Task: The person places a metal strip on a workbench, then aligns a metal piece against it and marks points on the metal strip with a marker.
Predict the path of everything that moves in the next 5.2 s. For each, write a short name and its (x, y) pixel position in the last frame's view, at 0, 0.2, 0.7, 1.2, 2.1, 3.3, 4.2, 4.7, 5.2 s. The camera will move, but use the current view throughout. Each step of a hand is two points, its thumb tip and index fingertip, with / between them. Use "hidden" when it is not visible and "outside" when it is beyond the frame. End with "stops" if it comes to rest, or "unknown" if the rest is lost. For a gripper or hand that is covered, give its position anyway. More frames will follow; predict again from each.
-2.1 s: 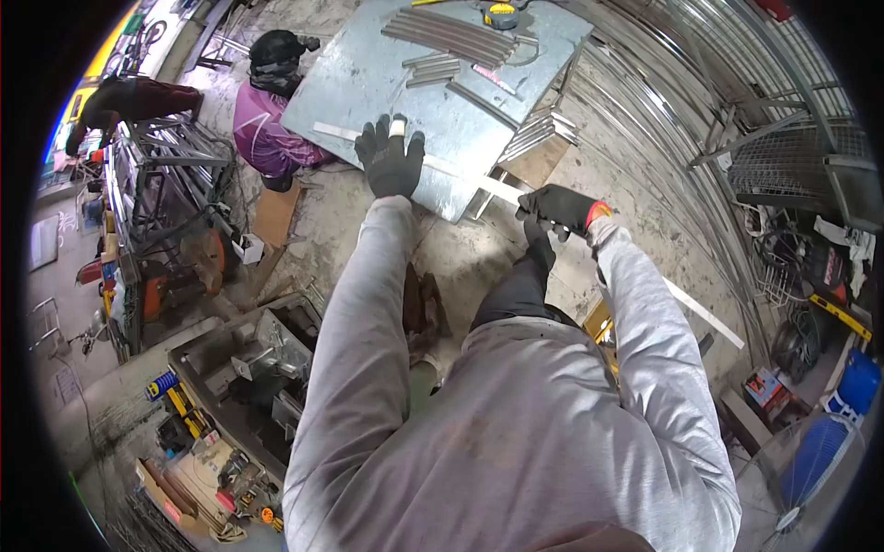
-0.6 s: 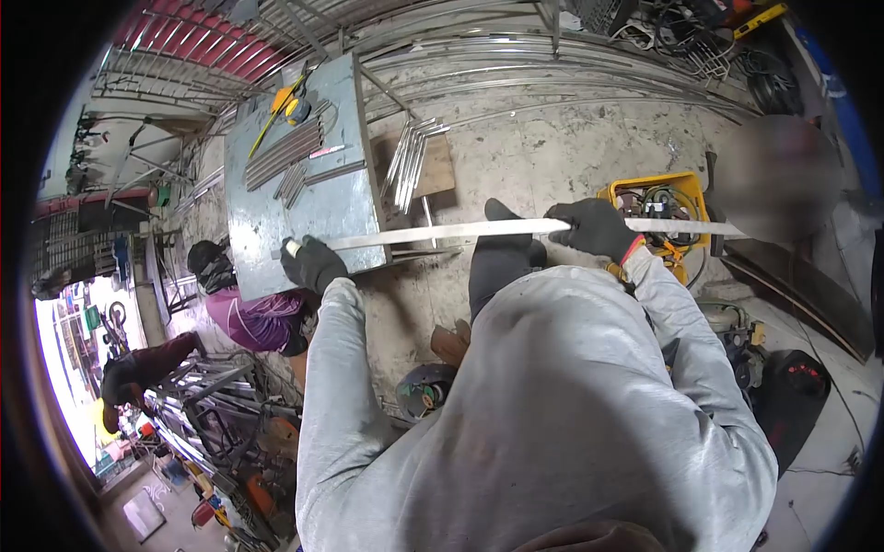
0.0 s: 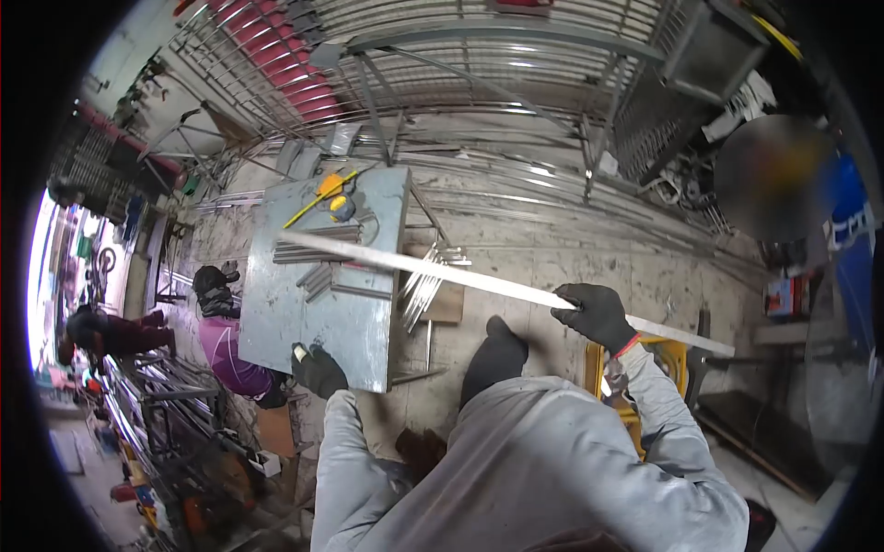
long flat metal strip: (518, 291) (519, 220) (486, 74) (505, 22) (540, 30) hidden hidden hidden hidden
pair of short steel tubes: (362, 291) (362, 291) (362, 291) (362, 291) (362, 291) (362, 291) (362, 291) (362, 291) (358, 313)
left hand: (312, 348)/(296, 346) (314, 350)/(301, 346) (362, 414)/(350, 422) (469, 415)/(463, 429) (489, 358)/(489, 377) (542, 373)/(553, 389) (439, 478)/(435, 484) (365, 497)/(370, 500) (276, 366)/(267, 360)
right hand: (555, 313)/(556, 297) (538, 237)/(539, 221) (486, 81)/(486, 69) (535, 21)/(529, 14) (557, 35)/(554, 30) (522, 192)/(514, 190) (486, 306)/(483, 297) (392, 287)/(397, 310) (390, 310)/(400, 318)

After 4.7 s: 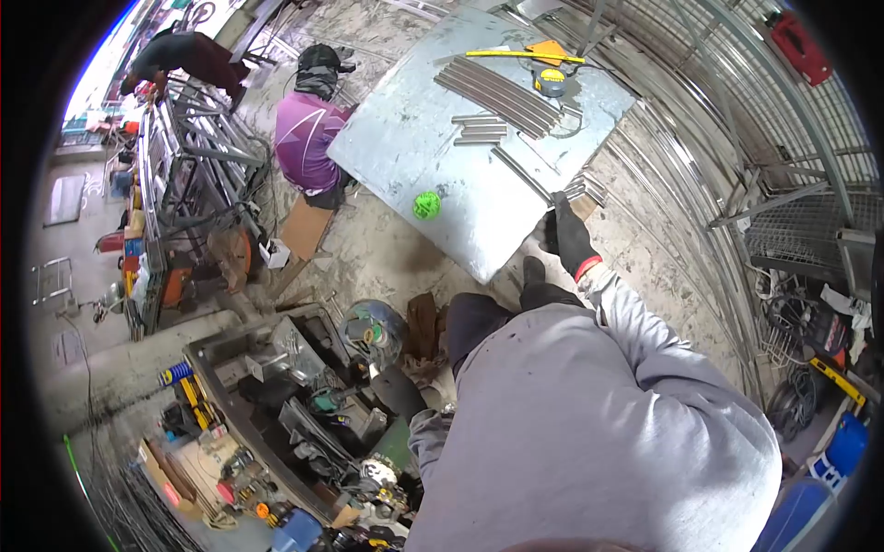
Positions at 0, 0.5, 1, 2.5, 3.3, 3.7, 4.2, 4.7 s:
pair of short steel tubes: (522, 174) (506, 191) (480, 213) (475, 218) (477, 216) (482, 214) stops
left hand: (387, 364)/(386, 367) (374, 187)/(365, 174) (396, 150)/(384, 132) stops
right hand: (558, 195)/(544, 216) (540, 213)/(541, 224) (511, 231)/(522, 229) (512, 242)/(529, 240) (510, 241)/(517, 248) (520, 238)/(530, 237) (504, 239)/(514, 224) (511, 238)/(517, 226)

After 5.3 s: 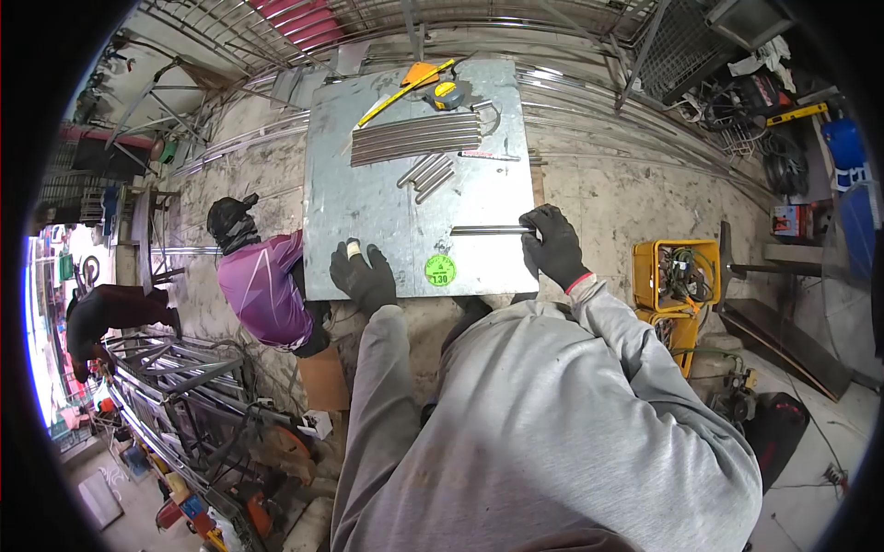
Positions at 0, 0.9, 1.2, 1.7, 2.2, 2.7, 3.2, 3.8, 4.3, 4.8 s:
short flat metal piece: (347, 141) (347, 141) (347, 141) (347, 141) (347, 141) (346, 138) (339, 138) (321, 140) (430, 191) (643, 227)
pair of short steel tubes: (493, 230) (476, 194) (471, 211) (471, 203) (471, 204) (470, 203) (470, 203) (470, 204) (478, 204) (478, 204)
left hand: (371, 248)/(353, 241) (371, 249)/(352, 242) (369, 248)/(350, 243) (347, 171)/(329, 156) (346, 154)/(337, 135) (337, 154)/(333, 146) (320, 161)/(307, 160) (309, 180)/(304, 187) (440, 241)/(440, 239) (613, 254)/(607, 251)
right hand: (528, 235)/(524, 221) (510, 196)/(509, 178) (489, 215)/(492, 195) (486, 212)/(492, 186) (486, 210)/(494, 185) (485, 210)/(492, 186) (487, 210)/(494, 186) (487, 210)/(495, 186) (525, 205)/(534, 177) (647, 198)/(639, 209)

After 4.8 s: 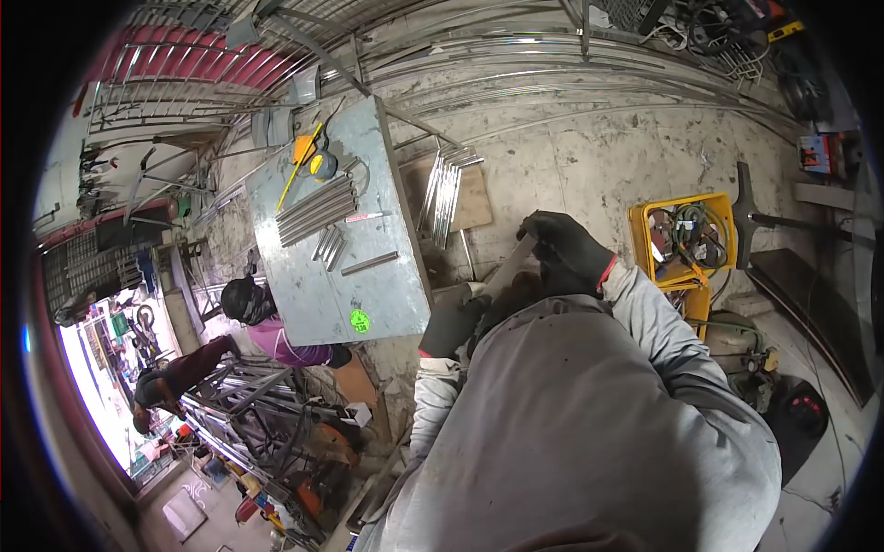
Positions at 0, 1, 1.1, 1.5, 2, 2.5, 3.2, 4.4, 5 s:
long flat metal strip: hidden hidden hidden outside outside outside (402, 303) (374, 300) (364, 314)
short flat metal piece: (506, 272) (425, 139) (423, 125) (448, 111) (447, 109) (385, 112) (308, 379) (321, 314) (320, 329)
left hand: (488, 298)/(487, 291) (446, 166)/(444, 180) (444, 151)/(445, 166) (464, 133)/(466, 147) (469, 128)/(469, 142) (414, 128)/(417, 145) (332, 371)/(319, 370) (339, 319)/(333, 312) (337, 332)/(332, 319)
right hand: (525, 223)/(521, 236) (468, 6)/outside outside outside outside outside (429, 284)/(411, 283) (412, 287)/(397, 271) (341, 321)/(331, 296)

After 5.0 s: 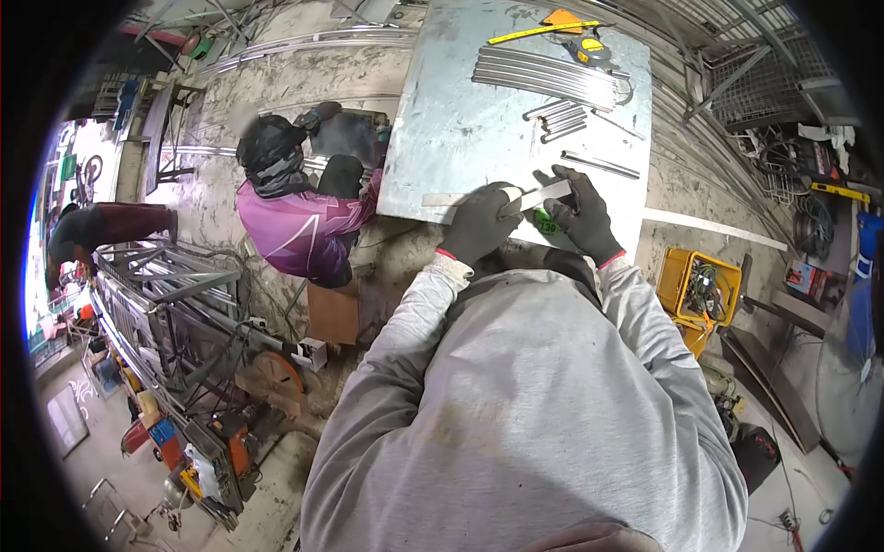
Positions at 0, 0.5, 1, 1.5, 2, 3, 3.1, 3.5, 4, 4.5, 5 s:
long flat metal strip: (615, 210) (611, 211) (663, 218) (658, 216) (649, 218) (632, 223) (631, 224) (643, 224) (637, 221) (651, 223) (638, 222)
short flat metal piece: (540, 196) (491, 214) (491, 208) (501, 204) (506, 203) (515, 201) (538, 212) (561, 213) (552, 224) (528, 226) (527, 227)
left hand: (520, 216)/(512, 197) (465, 219)/(471, 202) (468, 219)/(475, 199) (474, 216)/(479, 193) unknown
right hand: (548, 204)/(557, 168) (523, 227)/(530, 193) (642, 195)/(669, 199) (717, 214)/(713, 216) unknown

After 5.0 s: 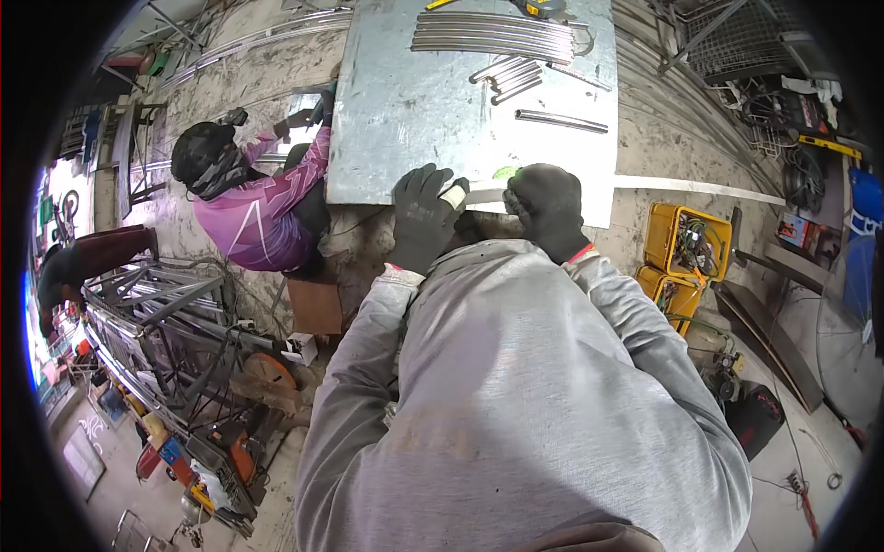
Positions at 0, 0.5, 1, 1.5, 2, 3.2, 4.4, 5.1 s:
short flat metal piece: (483, 197) (481, 192) (491, 204) (488, 202) (486, 203) (447, 191) stops
left hand: (460, 207)/(464, 181) (449, 204)/(455, 179) (473, 210)/(484, 190) (474, 206)/(484, 186) (472, 208)/(484, 185) (431, 206)/(407, 181) stops
right hand: (513, 201)/(518, 188) (511, 200)/(516, 178) (507, 203)/(509, 178) (502, 201)/(492, 180) (502, 200)/(493, 179) (489, 197)/(492, 184) stops

